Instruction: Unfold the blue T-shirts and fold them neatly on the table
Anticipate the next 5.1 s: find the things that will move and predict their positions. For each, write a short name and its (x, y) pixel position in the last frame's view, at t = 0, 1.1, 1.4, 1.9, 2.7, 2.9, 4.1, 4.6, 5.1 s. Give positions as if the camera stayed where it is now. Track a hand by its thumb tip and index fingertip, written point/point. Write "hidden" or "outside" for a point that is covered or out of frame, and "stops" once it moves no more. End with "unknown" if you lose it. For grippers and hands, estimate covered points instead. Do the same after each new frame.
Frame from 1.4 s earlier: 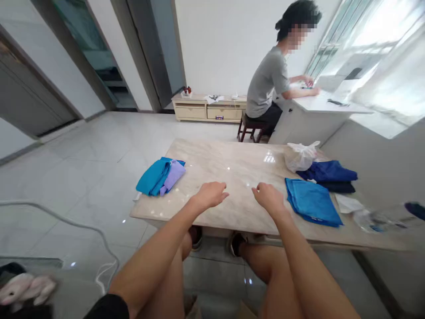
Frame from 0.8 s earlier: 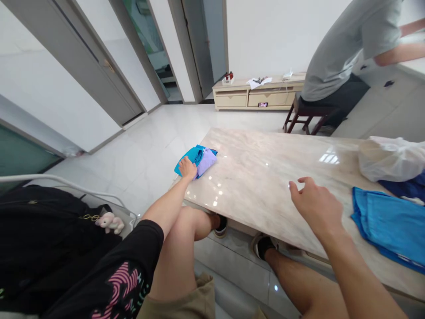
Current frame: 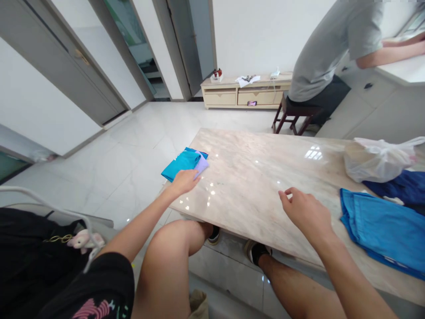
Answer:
blue Yantai Marathon T-shirt: (385, 230) (385, 230) (385, 230) (385, 230) (385, 230) (398, 228) (266, 189) (266, 201) (253, 210)
left hand: (202, 178)/(201, 175) (200, 305)/(210, 272) (199, 272)/(202, 245) (202, 264)/(210, 245) (201, 243)/(204, 238) (207, 241)/(208, 238) (230, 205)/(235, 201) (271, 157)/(271, 183) (259, 170)/(252, 180)
right hand: (286, 195)/(289, 199) outside outside/(275, 290) (270, 310)/(264, 278) (378, 243)/(386, 239) (384, 244)/(386, 245) (269, 160)/(265, 166) (277, 168)/(271, 174) (262, 160)/(257, 169)

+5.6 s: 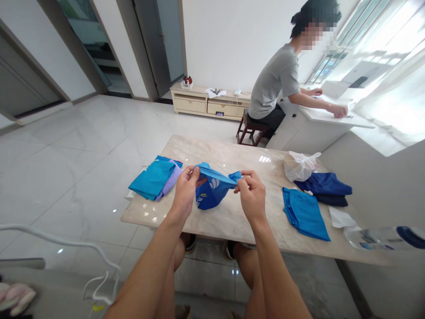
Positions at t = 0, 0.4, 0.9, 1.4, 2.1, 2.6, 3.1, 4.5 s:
blue Yantai Marathon T-shirt: (212, 187) (208, 196) (216, 212) (243, 201) (233, 209) (237, 193) (231, 244) (231, 209)
left hand: (202, 165)/(201, 171) (201, 169)/(198, 173) (213, 180)/(211, 185) unknown
right hand: (237, 180)/(236, 193) (201, 212)/(212, 185) (219, 205)/(222, 180) (252, 174)/(246, 179) (271, 186)/(270, 185) (267, 203)/(264, 200) (245, 230)/(244, 212) (258, 225)/(256, 214)

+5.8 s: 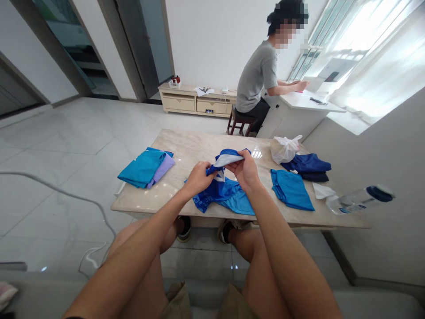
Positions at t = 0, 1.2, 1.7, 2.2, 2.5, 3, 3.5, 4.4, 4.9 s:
blue Yantai Marathon T-shirt: (224, 188) (222, 185) (216, 156) (210, 178) (209, 173) (209, 195) (211, 172) (209, 177) (209, 177)
left hand: (216, 172)/(213, 171) (222, 184)/(217, 176) (184, 137)/(186, 132) (186, 165)/(181, 161) (175, 155)/(172, 154) (181, 196)/(183, 192) (172, 150)/(170, 140) (194, 194)/(196, 184) (187, 195)/(191, 183)
right hand: (236, 150)/(234, 154) (231, 153)/(232, 142) (269, 144)/(291, 123) (256, 150)/(256, 135) (257, 149)/(250, 141) (249, 197)/(244, 198) (262, 152)/(262, 142) (222, 196)/(217, 186) (226, 188)/(228, 188)

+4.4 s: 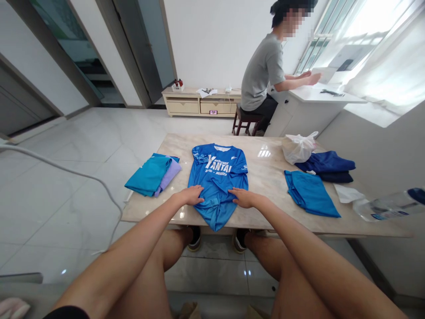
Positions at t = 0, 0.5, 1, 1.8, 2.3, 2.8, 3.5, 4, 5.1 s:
blue Yantai Marathon T-shirt: (218, 182) (218, 182) (217, 183) (219, 180) (220, 173) (222, 174) (222, 173) (223, 173) (218, 195)
left hand: (203, 201)/(205, 190) (196, 202)/(199, 188) (193, 209)/(199, 188) (213, 201)/(211, 192) (209, 189)/(212, 187) unknown
right hand: (233, 202)/(227, 192) (237, 194)/(239, 193) (226, 212)/(225, 209) (225, 205)/(226, 193) (233, 190)/(236, 193) (216, 193)/(217, 170) (234, 172)/(228, 170) (229, 182)/(228, 175) (283, 212)/(273, 212)

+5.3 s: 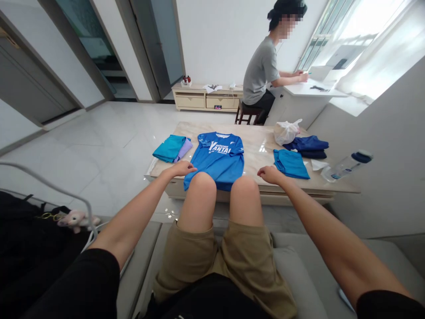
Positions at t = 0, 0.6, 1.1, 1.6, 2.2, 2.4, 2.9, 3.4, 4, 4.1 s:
blue Yantai Marathon T-shirt: (218, 160) (219, 159) (224, 145) (224, 153) (226, 157) (226, 150) (225, 142) (225, 156) (224, 163) (225, 162)
left hand: (198, 170)/(193, 172) (208, 157)/(207, 152) (213, 142)/(211, 138) (207, 166)/(204, 161) (212, 158)/(212, 153) (213, 148)/(212, 143) (214, 143)/(211, 136) (211, 162)/(209, 155) (206, 169)/(203, 172) (205, 164)/(205, 164)
right hand: (262, 175)/(257, 176) (229, 157)/(236, 153) (235, 142)/(238, 137) (240, 168)/(245, 164) (236, 162)/(239, 156) (235, 150)/(238, 146) (235, 144)/(238, 138) (236, 163)/(240, 157) (246, 169)/(247, 173) (247, 165)/(249, 168)

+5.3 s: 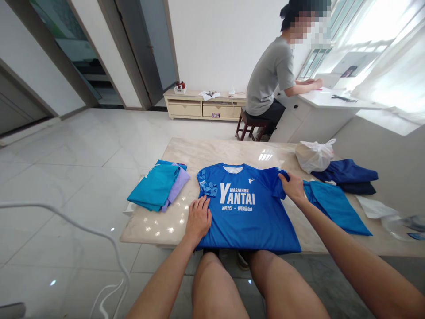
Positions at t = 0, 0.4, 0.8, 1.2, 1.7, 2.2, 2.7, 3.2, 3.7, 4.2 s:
left hand: (208, 208)/(211, 198) (208, 208)/(211, 198) (208, 209)/(211, 198) (208, 209)/(211, 198) (208, 209)/(211, 198) (208, 208)/(211, 198) (206, 194)/(204, 193) (210, 185)/(207, 183) unknown
right hand: (280, 174)/(281, 176) (261, 173)/(264, 177) (250, 185)/(247, 180) (246, 189)/(249, 179) (243, 191)/(244, 180) (280, 198)/(282, 191) stops

